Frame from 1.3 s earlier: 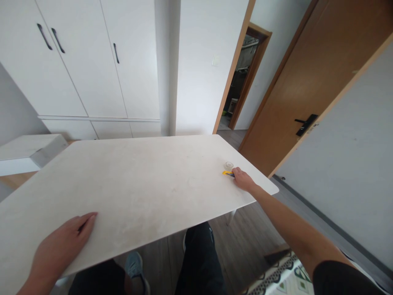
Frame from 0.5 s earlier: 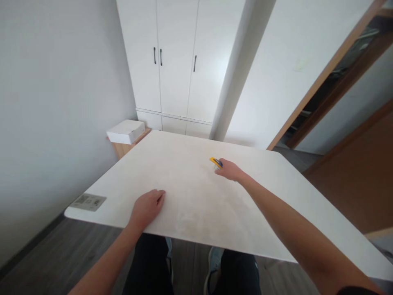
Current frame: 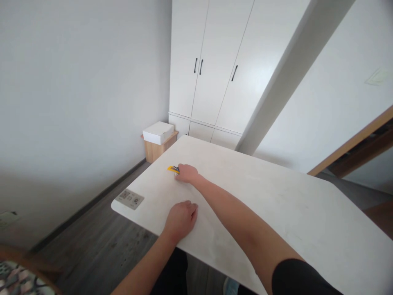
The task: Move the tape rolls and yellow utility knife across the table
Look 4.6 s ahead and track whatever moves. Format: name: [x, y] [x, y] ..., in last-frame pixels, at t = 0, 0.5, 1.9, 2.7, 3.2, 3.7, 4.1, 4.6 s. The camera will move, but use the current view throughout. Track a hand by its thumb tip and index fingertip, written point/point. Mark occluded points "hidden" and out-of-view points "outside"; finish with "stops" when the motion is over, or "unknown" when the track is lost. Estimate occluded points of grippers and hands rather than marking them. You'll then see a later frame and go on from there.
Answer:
yellow utility knife: [174, 170] [181, 157] [187, 184] stops
blue pen: [176, 168] [184, 157] [197, 194] [202, 192] stops
right hand: [175, 177]/[178, 170] [179, 164]/[185, 163] [194, 199]/[194, 183] [297, 254]/[295, 241] [296, 253]/[293, 239] [296, 252]/[293, 239] [291, 244]/[284, 234] [184, 180]/[176, 173]

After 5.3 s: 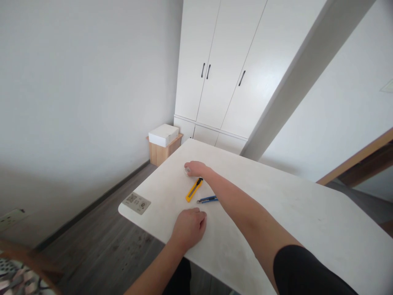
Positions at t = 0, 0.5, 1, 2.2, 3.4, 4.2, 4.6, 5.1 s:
clear tape rolls: [187, 170] [185, 171] [191, 163] [189, 166] [383, 254] [385, 257] stops
left hand: [203, 216]/[201, 224] [203, 217]/[201, 225] [203, 217]/[201, 225] [203, 217]/[202, 225] [203, 218]/[199, 216] [204, 217]/[201, 218] [204, 216]/[203, 219] [204, 216]/[203, 222]
right hand: [189, 173]/[185, 167] [190, 174]/[184, 168] [193, 168]/[187, 162] [193, 169]/[186, 165] [377, 262]/[367, 247] unknown

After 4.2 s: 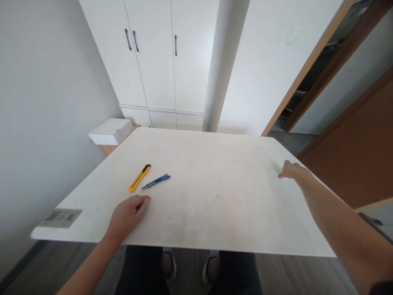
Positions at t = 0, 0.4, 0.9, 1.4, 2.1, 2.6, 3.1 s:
yellow utility knife: [140, 178] [140, 178] [136, 175] [276, 187] [301, 199] stops
blue pen: [156, 181] [156, 181] [156, 181] [156, 181] [156, 181] [152, 183] [256, 194]

